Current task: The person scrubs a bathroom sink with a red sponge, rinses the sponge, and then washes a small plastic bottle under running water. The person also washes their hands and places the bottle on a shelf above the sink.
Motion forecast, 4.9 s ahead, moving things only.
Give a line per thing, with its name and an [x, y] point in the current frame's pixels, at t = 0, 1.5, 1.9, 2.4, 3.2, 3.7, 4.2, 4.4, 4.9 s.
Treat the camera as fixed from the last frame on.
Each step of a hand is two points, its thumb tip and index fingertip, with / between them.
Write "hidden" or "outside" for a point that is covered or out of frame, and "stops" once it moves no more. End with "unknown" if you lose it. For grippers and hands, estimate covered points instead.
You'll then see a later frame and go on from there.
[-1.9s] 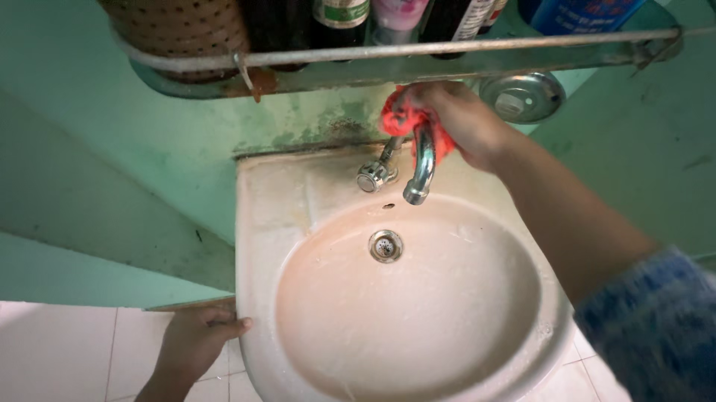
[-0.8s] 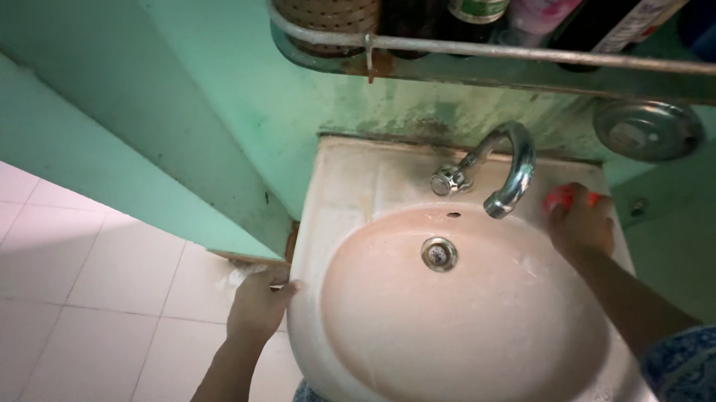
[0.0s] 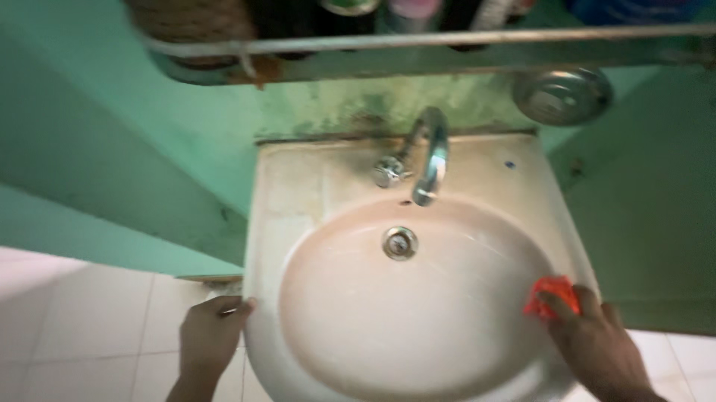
red sponge: [553, 297] [324, 355] outside [292, 245] [301, 145] [325, 199] [282, 253] [284, 312] [490, 400]
left hand: [252, 301]/[244, 302] [266, 301]/[257, 303] [255, 305]/[245, 302] [261, 303]/[265, 304] [263, 308]/[257, 300] [268, 310]/[262, 304] [267, 310]/[263, 305] [264, 307]/[263, 300] [261, 307]/[256, 303]
right hand: [552, 316]/[547, 286] [326, 363]/[330, 348] outside [292, 265]/[284, 248] [310, 163]/[293, 149] [323, 216]/[317, 202] [284, 278]/[272, 251] [290, 341]/[269, 318] outside

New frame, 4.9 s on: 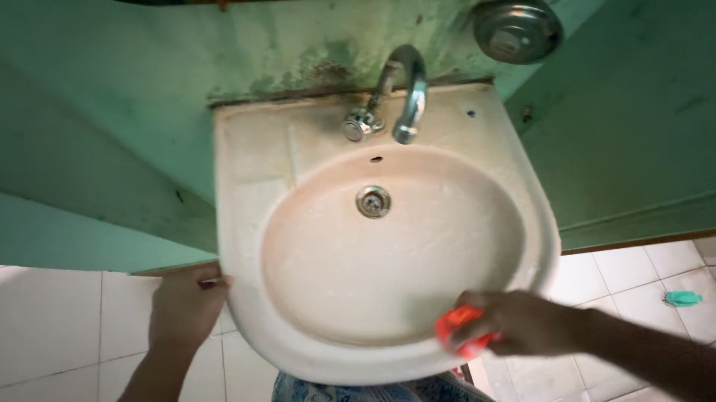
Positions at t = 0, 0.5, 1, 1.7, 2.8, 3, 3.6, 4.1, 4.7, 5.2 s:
red sponge: [463, 331] [410, 339] [472, 252] [508, 224] [504, 169] [487, 118] [398, 120] [420, 121] [407, 120] [456, 150]
left hand: [229, 279]/[223, 276] [226, 273]/[220, 270] [228, 273]/[224, 269] [237, 271]/[231, 268] [226, 272]/[221, 267] [230, 270]/[224, 264] [231, 270]/[222, 265] [239, 261]/[233, 257] stops
right hand: [484, 355]/[447, 352] [418, 368]/[393, 354] [469, 271]/[458, 262] [518, 237]/[503, 234] [504, 182]/[503, 161] [496, 142]/[498, 124] [411, 121]/[422, 109] [436, 132]/[442, 130] [425, 146]/[429, 129] [448, 149]/[456, 126]

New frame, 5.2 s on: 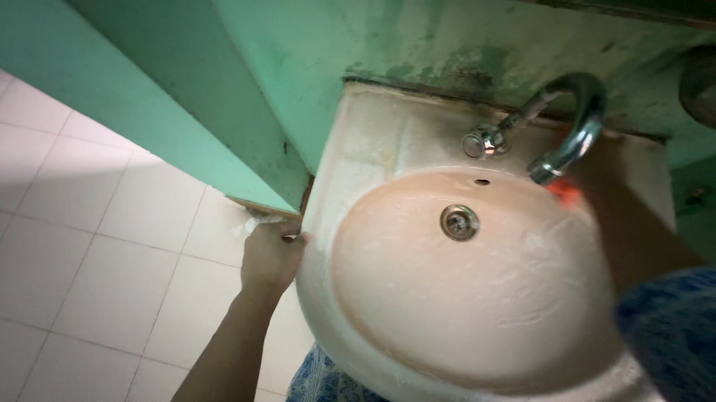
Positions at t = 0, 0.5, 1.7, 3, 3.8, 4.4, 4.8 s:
red sponge: [565, 190] [608, 165] [383, 328] [489, 261] [363, 301] [540, 351] [430, 355]
right hand: [556, 187]/[574, 163] [586, 187]/[596, 162] [391, 352]/[381, 332] [483, 267]/[474, 261] [373, 321]/[360, 300] [531, 362]/[517, 345] [433, 376]/[414, 353]

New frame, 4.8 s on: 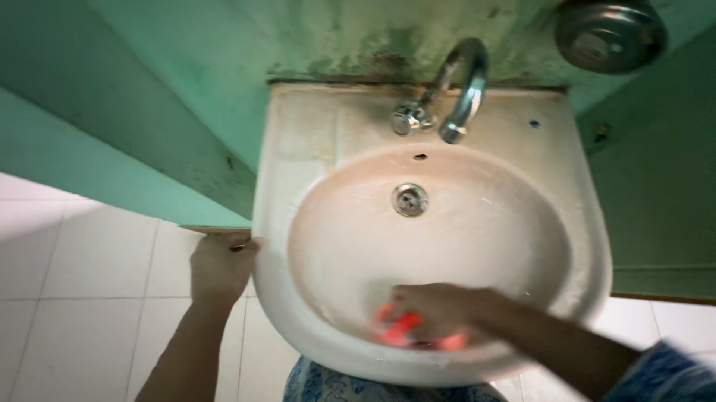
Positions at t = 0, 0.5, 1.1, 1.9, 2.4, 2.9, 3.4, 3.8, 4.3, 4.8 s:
red sponge: [401, 326] [385, 323] [494, 340] [553, 312] [479, 340] [563, 219] [531, 97] [518, 118] [485, 143] [423, 146]
right hand: [405, 344]/[386, 328] [395, 337]/[365, 325] [516, 361]/[478, 358] [564, 324]/[518, 322] [505, 362]/[471, 353] [564, 242]/[554, 215] [492, 110]/[496, 102] [518, 134]/[518, 125] [486, 127]/[491, 121] [424, 145]/[433, 124]

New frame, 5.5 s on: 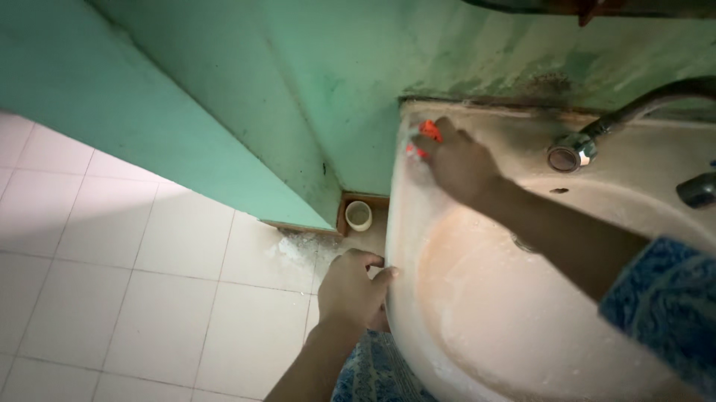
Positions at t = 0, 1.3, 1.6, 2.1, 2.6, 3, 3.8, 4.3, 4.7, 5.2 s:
red sponge: [425, 138] [450, 158] [415, 229] [420, 213] [470, 182] [427, 201] [413, 265] outside [634, 342] [587, 273]
left hand: [395, 272]/[381, 267] [399, 277]/[383, 272] [394, 278]/[379, 273] [390, 269]/[385, 264] [393, 275]/[381, 264] [395, 279]/[381, 267] [385, 274]/[377, 269] [381, 269]/[371, 269] [371, 266]/[365, 263] [385, 262]/[379, 264]
right hand: [433, 156]/[421, 135] [441, 172]/[441, 154] [408, 254]/[408, 226] [419, 235]/[413, 212] [476, 200]/[466, 192] [423, 223]/[417, 208] [411, 290]/[403, 261] outside [624, 357]/[609, 343] [577, 281]/[575, 264]

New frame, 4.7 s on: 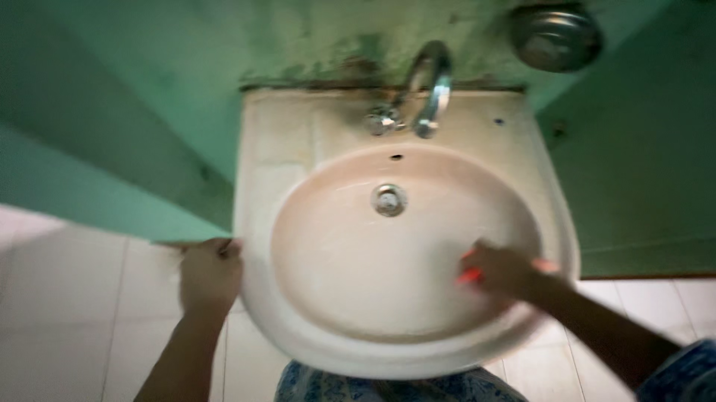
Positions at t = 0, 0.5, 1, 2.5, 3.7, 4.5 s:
red sponge: [474, 271] [449, 225] [329, 232] [463, 165] [377, 328] [333, 288]
left hand: [236, 244]/[235, 243] [244, 236]/[244, 240] [249, 240]/[249, 245] [250, 237]/[245, 241] [247, 240]/[241, 251] [253, 238]/[248, 247]
right hand: [468, 285]/[460, 277] [442, 233]/[441, 219] [321, 220]/[324, 209] [480, 148]/[490, 157] [366, 332]/[365, 328] [346, 296]/[338, 287]

